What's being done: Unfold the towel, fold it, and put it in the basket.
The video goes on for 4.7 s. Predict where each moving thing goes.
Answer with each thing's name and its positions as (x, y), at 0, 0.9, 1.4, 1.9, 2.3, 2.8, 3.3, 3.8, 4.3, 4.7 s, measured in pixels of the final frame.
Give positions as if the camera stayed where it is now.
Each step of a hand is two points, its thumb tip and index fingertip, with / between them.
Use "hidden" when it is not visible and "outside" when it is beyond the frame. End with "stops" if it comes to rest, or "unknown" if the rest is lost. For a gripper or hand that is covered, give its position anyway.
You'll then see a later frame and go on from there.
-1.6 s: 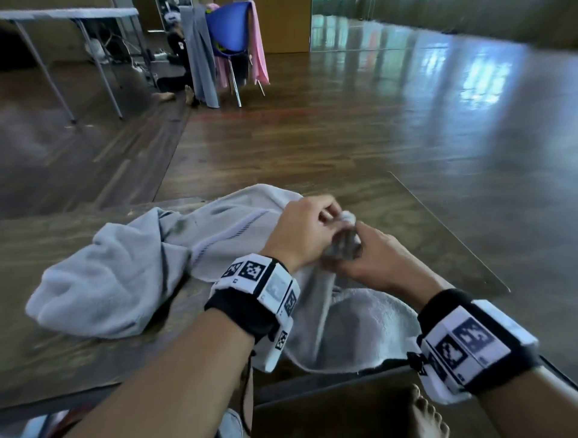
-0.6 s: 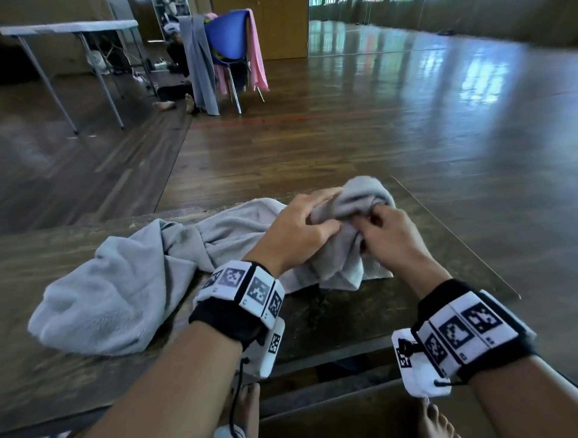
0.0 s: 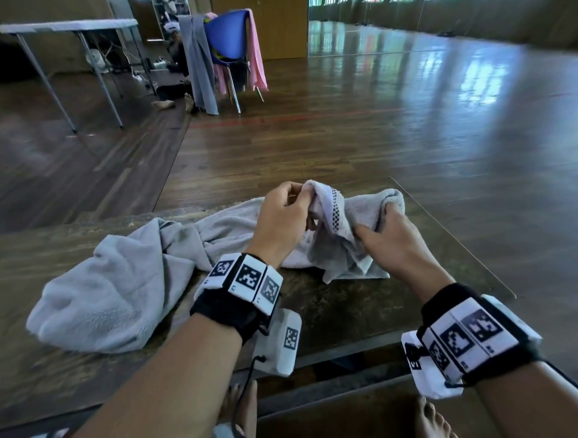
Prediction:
small light grey towel with checkered stripe: (343, 230) (353, 238) (327, 226) (346, 213) (358, 252) (352, 239) (381, 228) (379, 270) (376, 182) (338, 240)
left hand: (309, 184)/(314, 199) (369, 246)/(354, 234) (297, 181)/(317, 191) (281, 170)/(306, 171) (351, 231)/(355, 209) (310, 192)/(305, 201) (306, 194)/(312, 203) (364, 259)/(341, 270) (363, 214)/(369, 219) (325, 225)/(311, 250)
right hand: (355, 223)/(373, 220) (364, 212)/(357, 210) (332, 221)/(346, 217) (380, 186)/(371, 190) (357, 206)/(349, 204) (371, 247)/(387, 265) (445, 215)/(438, 218) (390, 276)/(399, 291) (394, 201)/(383, 193) (359, 224)/(347, 223)

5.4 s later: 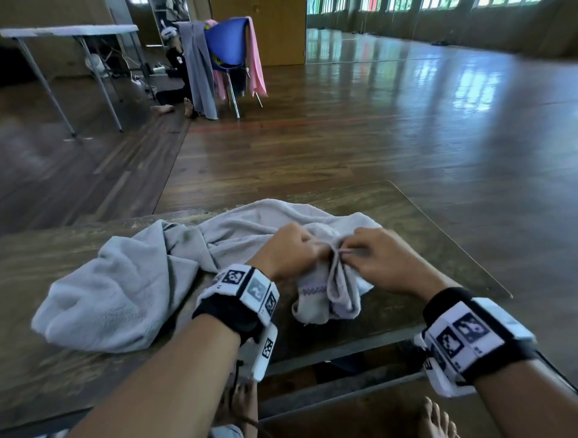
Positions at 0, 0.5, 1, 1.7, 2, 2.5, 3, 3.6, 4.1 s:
small light grey towel with checkered stripe: (332, 275) (326, 233) (266, 133) (251, 189) (247, 166) (261, 166) (273, 200) (311, 245) (305, 278)
left hand: (329, 246)/(310, 262) (292, 180)/(300, 193) (175, 123)/(177, 135) (209, 181)/(204, 192) (190, 145)/(193, 163) (205, 139)/(210, 150) (206, 212)/(204, 223) (188, 227)/(169, 250) (223, 236)/(210, 245)
right hand: (340, 253)/(340, 260) (330, 190)/(318, 189) (310, 97)/(304, 96) (297, 170)/(293, 172) (305, 148)/(299, 147) (326, 139)/(320, 138) (346, 193)/(341, 197) (435, 200)/(428, 205) (376, 221)/(380, 229)

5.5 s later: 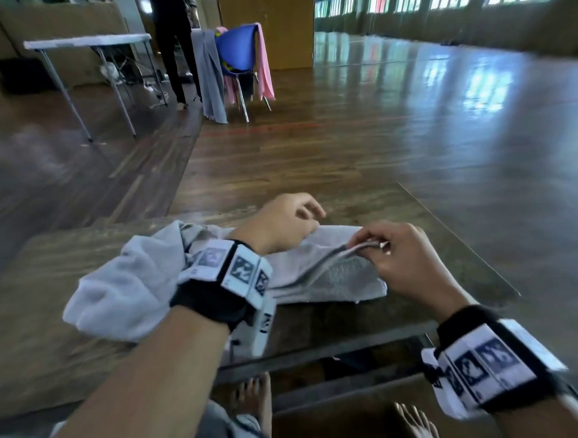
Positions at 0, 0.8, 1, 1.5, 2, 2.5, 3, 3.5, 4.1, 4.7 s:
small light grey towel with checkered stripe: (316, 266) (329, 259) (332, 259) (336, 261) (338, 261) (334, 261) stops
left hand: (316, 222)/(323, 217) (352, 211)/(348, 216) (362, 204)/(350, 219) (363, 210)/(361, 215) (366, 213)/(367, 217) (361, 216)/(354, 217) (356, 217)/(353, 218) (362, 219)/(354, 217) (360, 227)/(350, 222) (339, 240)/(338, 244)
right hand: (358, 250)/(349, 249) (347, 227)/(353, 220) (359, 218)/(358, 212) (363, 215)/(364, 214) (367, 216)/(366, 215) (362, 217)/(363, 216) (360, 217)/(361, 216) (360, 218)/(353, 212) (365, 213)/(360, 209) (369, 207)/(367, 205)

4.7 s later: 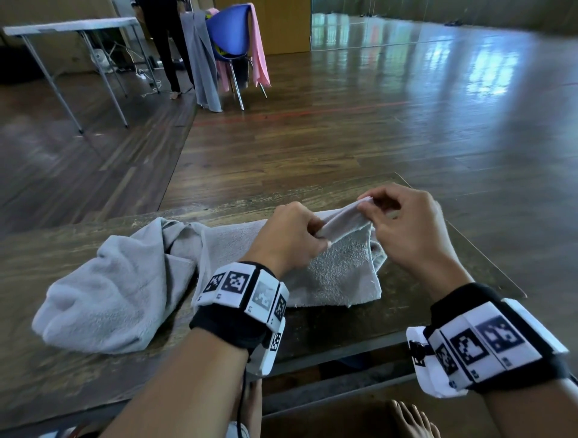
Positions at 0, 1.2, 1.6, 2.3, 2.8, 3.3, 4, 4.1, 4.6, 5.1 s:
small light grey towel with checkered stripe: (321, 264) (297, 260) (292, 259) (281, 137) (328, 265) (332, 258) (324, 263) (325, 258) (321, 194) (319, 282)
left hand: (328, 240)/(327, 244) (224, 246)/(222, 240) (219, 239)/(206, 249) (178, 89)/(167, 105) (236, 247)/(223, 255) (259, 215)/(246, 231) (260, 235)/(248, 251) (260, 228)/(247, 241) (227, 181)/(223, 161) (247, 287)/(230, 288)
right hand: (360, 203)/(358, 201) (376, 198)/(375, 198) (371, 192)/(371, 192) (418, 107)/(413, 109) (442, 245)/(441, 258) (415, 227)/(420, 231) (381, 241)/(384, 243) (384, 231)/(387, 233) (419, 168)/(421, 138) (413, 308)/(419, 307)

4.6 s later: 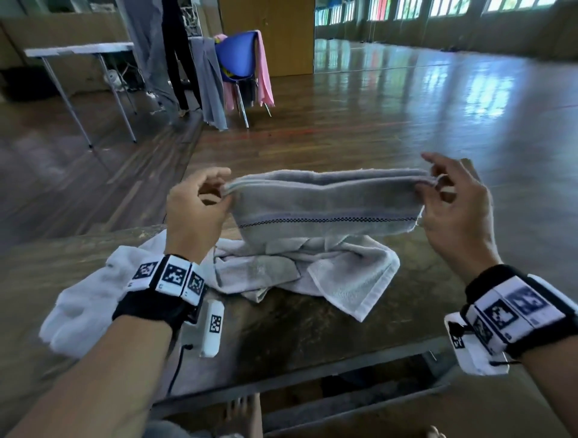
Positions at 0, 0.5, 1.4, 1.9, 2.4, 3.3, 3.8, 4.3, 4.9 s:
small light grey towel with checkered stripe: (325, 208) (323, 294) (327, 297) (323, 288) (326, 291) (316, 292) (322, 292) (371, 282) (385, 294)
left hand: (236, 194)/(233, 176) (251, 299)/(235, 300) (286, 272)/(274, 257) (334, 307)/(321, 260) (325, 315)/(315, 262) (292, 305)/(260, 251) (259, 293)/(239, 297) (387, 269)/(374, 250) (398, 333)/(391, 288)
right hand: (419, 184)/(420, 157) (416, 322)/(422, 321) (374, 293)/(384, 280) (324, 319)/(317, 273) (316, 324)/(335, 261) (326, 314)/(360, 257) (305, 322)/(321, 269) (392, 223)/(360, 252) (414, 291)/(421, 295)

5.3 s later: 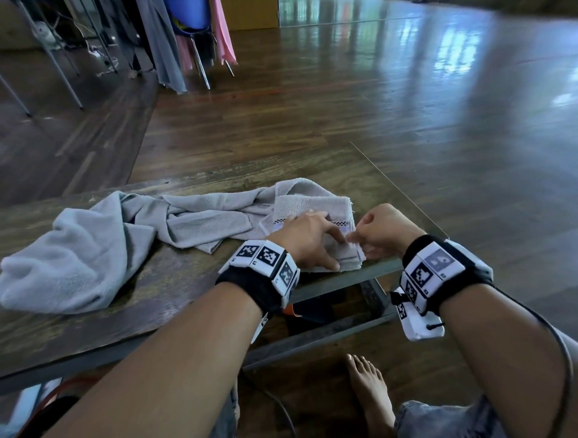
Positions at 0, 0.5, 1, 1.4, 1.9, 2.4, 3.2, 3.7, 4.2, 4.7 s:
small light grey towel with checkered stripe: (321, 228) (320, 228) (323, 232) (314, 232) (304, 235) (308, 230) (285, 204) outside outside outside
left hand: (341, 266)/(344, 242) (355, 248)/(355, 242) (333, 243)/(325, 214) (324, 247)/(314, 207) (319, 247)/(292, 201) (302, 215)/(275, 215) (275, 184)/(263, 196) outside outside outside
right hand: (349, 239)/(360, 236) (349, 218)/(356, 233) (350, 227)/(353, 208) (314, 229)/(327, 205) (313, 226)/(334, 203) (310, 221)/(345, 199) (312, 166)/(330, 176) (25, 219)/(62, 233) outside outside

